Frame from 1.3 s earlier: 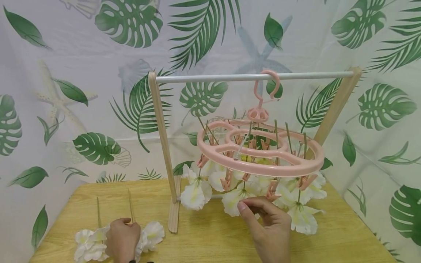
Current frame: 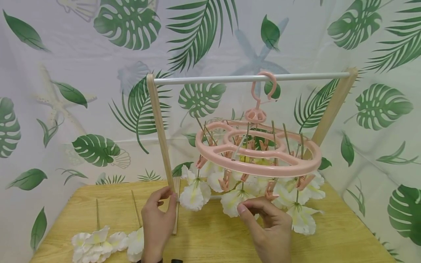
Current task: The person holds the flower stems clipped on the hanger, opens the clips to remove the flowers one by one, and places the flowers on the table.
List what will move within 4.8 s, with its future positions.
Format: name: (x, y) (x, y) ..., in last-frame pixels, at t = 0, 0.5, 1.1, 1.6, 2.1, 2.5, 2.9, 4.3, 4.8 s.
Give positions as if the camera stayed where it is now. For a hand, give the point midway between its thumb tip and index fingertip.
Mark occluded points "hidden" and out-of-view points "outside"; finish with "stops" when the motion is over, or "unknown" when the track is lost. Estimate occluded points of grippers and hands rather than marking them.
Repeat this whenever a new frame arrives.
pink round clip hanger: (258, 148) (258, 148) (258, 148) (258, 148) (260, 149) (263, 150) (265, 150) stops
white artificial flower: (194, 192) (194, 192) (194, 192) (205, 201) (210, 219) (215, 230) (222, 239) (230, 239) (230, 240)
left hand: (183, 185) (203, 180) (208, 180) (212, 182) (216, 191) (224, 200) (233, 204) (240, 211) (241, 214)
right hand: (244, 199) (232, 206) (231, 208) (230, 209) (227, 208) (230, 202) (231, 197) (237, 189) (245, 186)

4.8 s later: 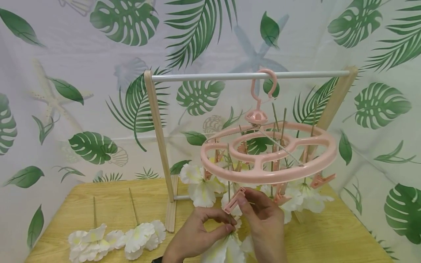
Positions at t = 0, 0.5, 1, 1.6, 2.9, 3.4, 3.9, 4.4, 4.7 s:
white artificial flower: (226, 247) (226, 246) (225, 246) (227, 247) (230, 249) (223, 253) (218, 256) (210, 255) (204, 255)
left hand: (238, 218) (240, 214) (239, 213) (238, 216) (232, 232) (227, 237) (220, 241) (212, 242) (208, 239)
right hand: (243, 189) (246, 189) (247, 190) (247, 190) (249, 190) (249, 191) stops

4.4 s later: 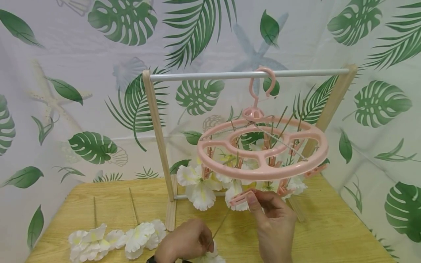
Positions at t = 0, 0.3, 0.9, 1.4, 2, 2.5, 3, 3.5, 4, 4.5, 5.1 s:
white artificial flower: (140, 236) (140, 236) (140, 236) (140, 236) (140, 236) (106, 244) (110, 243) stops
white artificial flower: (210, 255) (205, 254) (197, 250) (178, 237) (168, 233) (154, 238) stops
white artificial flower: (89, 243) (89, 243) (89, 243) (89, 243) (89, 243) (70, 243) (63, 241) stops
left hand: (212, 241) (208, 239) (203, 235) (187, 216) (173, 201) (158, 211) (156, 210) (170, 187) (210, 181) stops

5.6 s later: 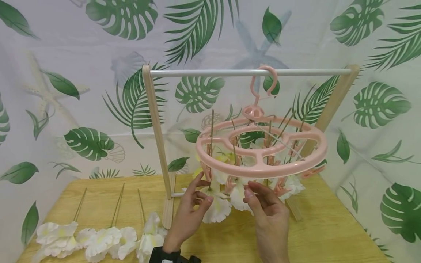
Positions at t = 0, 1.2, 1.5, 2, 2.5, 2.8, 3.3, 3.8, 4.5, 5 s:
white artificial flower: (216, 204) (222, 238) (222, 243) (223, 244) (227, 244) (227, 242) (225, 239) (223, 241) (223, 245) (220, 247)
left hand: (214, 179) (229, 203) (231, 208) (233, 211) (238, 212) (238, 211) (236, 210) (236, 211) (236, 215) (232, 218)
right hand: (251, 183) (225, 199) (225, 203) (227, 203) (237, 191) (241, 189) (241, 190) (242, 190) stops

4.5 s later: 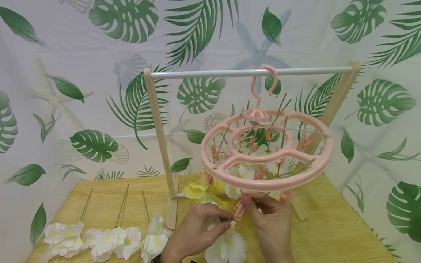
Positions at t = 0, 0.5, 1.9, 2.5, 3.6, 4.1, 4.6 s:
white artificial flower: (225, 244) (223, 246) (191, 246) (179, 244) (163, 242) (157, 240) (157, 239)
left hand: (239, 215) (235, 218) (206, 224) (195, 220) (182, 217) (177, 214) (174, 212)
right hand: (246, 190) (246, 191) (251, 190) (252, 190) stops

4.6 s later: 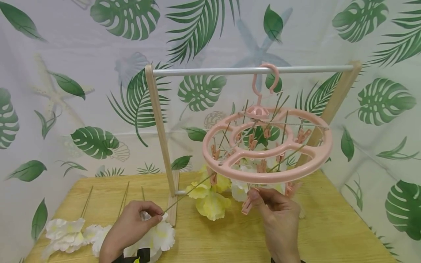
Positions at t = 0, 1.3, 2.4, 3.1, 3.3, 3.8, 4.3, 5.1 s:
white artificial flower: (158, 235) (160, 242) hidden (143, 235) stops
yellow artificial flower: (209, 196) (209, 196) (209, 196) (209, 196) (209, 196) (209, 192) (215, 206) (225, 229)
left hand: (175, 209) (170, 229) unknown
right hand: (253, 185) (250, 184) (248, 183) (249, 183) (248, 182) (241, 187) (230, 203) (229, 195)

